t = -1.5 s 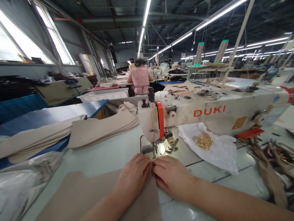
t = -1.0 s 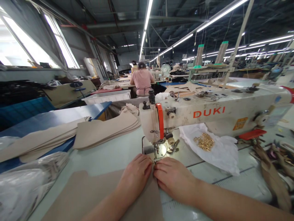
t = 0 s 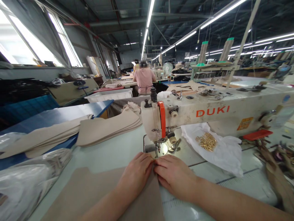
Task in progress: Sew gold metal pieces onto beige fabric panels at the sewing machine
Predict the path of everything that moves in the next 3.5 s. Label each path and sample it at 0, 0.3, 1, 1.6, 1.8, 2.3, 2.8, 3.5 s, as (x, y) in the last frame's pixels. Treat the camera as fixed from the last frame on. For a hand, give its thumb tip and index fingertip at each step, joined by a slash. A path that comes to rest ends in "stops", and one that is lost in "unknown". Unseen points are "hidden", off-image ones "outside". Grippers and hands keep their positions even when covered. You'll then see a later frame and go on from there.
beige fabric panel: (108, 198) (107, 200) (118, 181) (120, 177) (119, 177) (117, 182) (116, 177) (118, 175)
left hand: (154, 162)/(155, 167) (151, 164)/(156, 166) (158, 153)/(161, 154) (157, 151)/(160, 152) (157, 150)/(161, 152) (155, 156)/(160, 152) (155, 158)/(160, 153) (155, 156)/(160, 150)
right hand: (155, 177)/(155, 175) (156, 176)/(156, 175) (162, 163)/(161, 163) (162, 161)/(160, 161) (162, 161)/(160, 161) (161, 169)/(160, 168) (161, 168)/(161, 168) (161, 165)/(160, 166)

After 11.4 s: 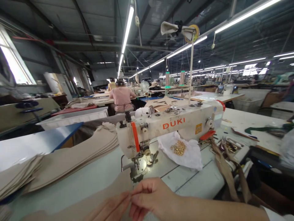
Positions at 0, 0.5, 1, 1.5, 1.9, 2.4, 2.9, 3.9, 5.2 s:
beige fabric panel: hidden hidden (98, 201) outside outside outside outside outside outside
small gold metal ring: hidden hidden hidden (148, 176) (127, 187) (133, 187) (131, 189) (128, 194) (129, 188)
small beige fabric tab: (130, 195) (129, 185) (128, 177) (131, 190) (126, 188) (130, 189) (128, 189) (125, 195) (126, 189)
right hand: (127, 199)/(126, 205) (172, 150)/(170, 154) (167, 149)/(168, 148) (149, 175)/(150, 175) (128, 185)/(130, 187) (134, 191)/(135, 191) (131, 191)/(133, 189) (124, 205)/(128, 191) (132, 189)/(129, 192)

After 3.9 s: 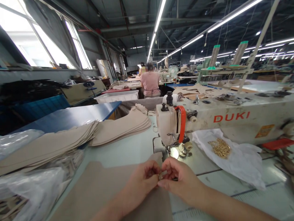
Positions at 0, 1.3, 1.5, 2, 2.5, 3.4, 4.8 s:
beige fabric panel: (114, 193) (112, 187) (112, 188) (113, 202) (113, 206) (115, 202) (119, 193)
small gold metal ring: (162, 176) (162, 170) (163, 171) (165, 166) (164, 166) hidden hidden
small beige fabric tab: (159, 176) (160, 171) (161, 171) (163, 166) (162, 167) hidden hidden
left hand: (157, 181)/(158, 180) (159, 173)/(157, 173) (158, 173)/(158, 174) (156, 175)/(160, 172) (160, 172)/(164, 175) (161, 169)/(165, 173) (163, 167)/(166, 171)
right hand: (159, 187)/(162, 174) (166, 173)/(162, 175) (167, 173)/(165, 178) (168, 171)/(168, 173) (163, 169)/(168, 171) (170, 171)/(169, 173) (167, 196)/(169, 194)

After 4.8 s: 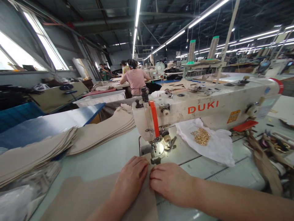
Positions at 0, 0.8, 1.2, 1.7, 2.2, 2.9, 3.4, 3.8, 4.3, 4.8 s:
beige fabric panel: (99, 200) (102, 196) (102, 197) (98, 205) (97, 209) (110, 188) (113, 187) (114, 178) (114, 178) (112, 183)
left hand: (147, 165)/(150, 168) (149, 163)/(151, 166) (149, 163)/(151, 166) (147, 165)/(152, 167) (146, 168)/(151, 166) (152, 158)/(156, 157) (153, 153)/(158, 154) (153, 152)/(157, 151) (152, 151)/(157, 152) (151, 159)/(156, 152)
right hand: (152, 191)/(154, 189) (152, 191)/(155, 190) (153, 190)/(155, 189) (153, 178)/(153, 177) (152, 177)/(154, 176) (158, 166)/(158, 165) (160, 162)/(159, 161) (160, 159)/(158, 159) (159, 162)/(158, 161) (159, 168)/(159, 166)

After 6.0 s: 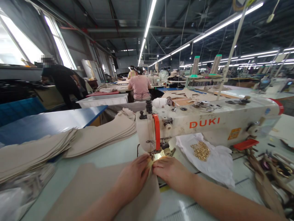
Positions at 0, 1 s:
beige fabric panel: (106, 192) (24, 179)
left hand: (147, 170)/(152, 163) (14, 177)/(40, 150)
right hand: (155, 180)/(155, 180) (146, 198)/(143, 201)

